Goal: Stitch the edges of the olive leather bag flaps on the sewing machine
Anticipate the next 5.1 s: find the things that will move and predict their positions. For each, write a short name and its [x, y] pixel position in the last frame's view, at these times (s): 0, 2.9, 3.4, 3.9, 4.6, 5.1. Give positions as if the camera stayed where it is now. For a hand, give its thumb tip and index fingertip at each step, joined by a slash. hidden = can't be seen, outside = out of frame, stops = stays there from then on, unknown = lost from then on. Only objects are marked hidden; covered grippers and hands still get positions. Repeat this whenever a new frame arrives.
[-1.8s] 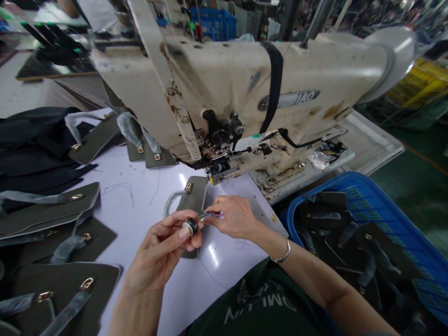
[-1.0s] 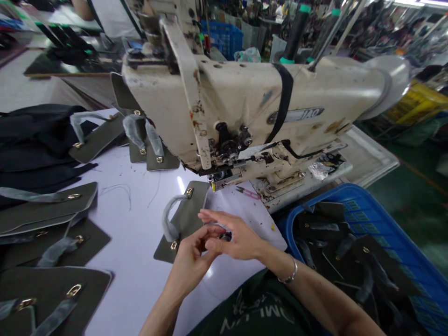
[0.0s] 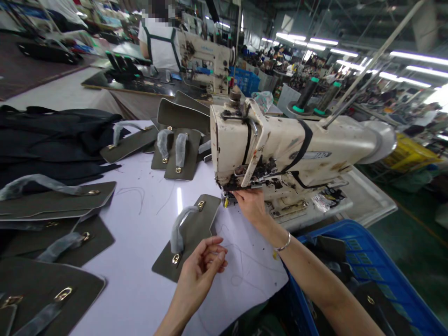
left hand: [224, 251]/[222, 242] [222, 211]/[221, 210] [227, 209]/[227, 210] [223, 212]/[222, 213] [224, 204]/[220, 209] [225, 205]/[222, 209]
right hand: [233, 191]/[232, 195] [399, 136]/[373, 163] [246, 198]/[246, 193] [227, 196]/[225, 197] [261, 202]/[260, 177] [206, 231]/[209, 225]

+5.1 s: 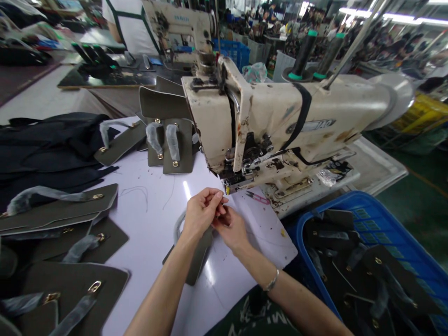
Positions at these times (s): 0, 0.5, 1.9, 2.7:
olive leather bag flap with wrapped handle: [193, 248] [213, 228] [218, 232] [222, 228]
left hand: [225, 193]/[224, 197] [192, 182]/[194, 180] [220, 197]/[220, 199] [218, 190]/[218, 195]
right hand: [211, 220]/[214, 214] [219, 211]/[217, 201] [225, 203]/[225, 206] [223, 207]/[223, 215]

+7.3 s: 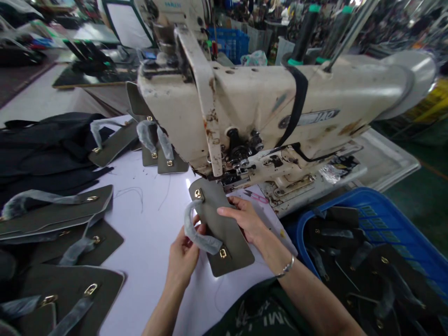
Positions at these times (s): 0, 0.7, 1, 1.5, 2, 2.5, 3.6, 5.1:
olive leather bag flap with wrapped handle: [221, 227] [223, 224] [225, 228] [223, 227] [221, 219] [218, 208] [211, 205] [195, 192]
left hand: [204, 227]/[201, 216] [222, 214]/[223, 219] unknown
right hand: [218, 211]/[219, 205] [226, 214]/[227, 210] [227, 208]/[228, 211] [224, 208]/[227, 213] [222, 200]/[224, 204] [219, 188]/[223, 196] [220, 184]/[224, 196] [215, 186]/[213, 193]

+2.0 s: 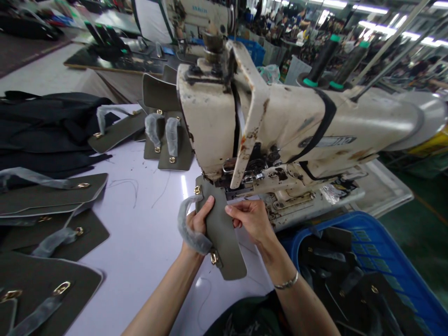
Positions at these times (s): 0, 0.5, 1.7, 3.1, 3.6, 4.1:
olive leather bag flap with wrapped handle: [221, 228] [218, 216] [212, 211] [197, 196] [197, 196] [199, 200]
left hand: [213, 197]/[218, 208] [213, 187]/[214, 194] [219, 191]/[215, 191] unknown
right hand: [224, 208]/[226, 212] [223, 195]/[225, 203] [224, 191]/[226, 203] [219, 192]/[216, 199] [219, 191]/[215, 199] [213, 193]/[211, 210]

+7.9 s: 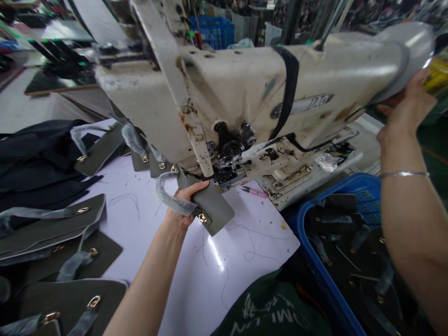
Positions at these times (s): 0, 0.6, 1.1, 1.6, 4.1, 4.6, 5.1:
olive leather bag flap with wrapped handle: [203, 198] [205, 197] [204, 196] [200, 195] [204, 189] [200, 185] [198, 184]
pink thread snips: [255, 191] [249, 193] [241, 192] [228, 190] [232, 183] [232, 186] [242, 203]
left hand: [209, 183]/[209, 183] [208, 186]/[209, 182] [210, 187]/[206, 179] [203, 184]/[201, 179] [204, 180]/[202, 176] [202, 178]/[200, 173] unknown
right hand: outside/[433, 84] [251, 194]/[251, 195] [221, 188]/[229, 200] [218, 193]/[225, 203] [218, 187]/[233, 194] [218, 191]/[228, 198] [239, 185]/[229, 194]

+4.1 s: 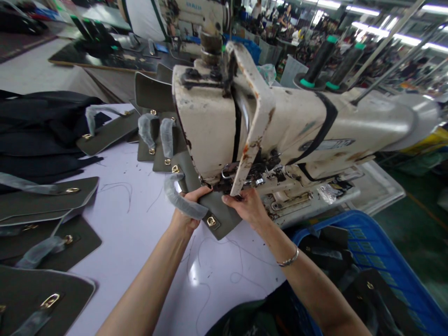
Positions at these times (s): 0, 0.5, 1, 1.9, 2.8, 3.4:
olive leather bag flap with wrapped handle: [208, 197] [205, 192] [204, 191] [201, 189] [192, 182] [189, 180]
pink thread snips: [239, 198] [238, 200] [245, 221] [244, 208] [231, 205] [227, 203]
right hand: [222, 198]/[236, 208] [222, 203]/[230, 212] [245, 201]/[232, 208] [224, 210]/[221, 222] [215, 198]/[215, 214] [214, 193]/[211, 208]

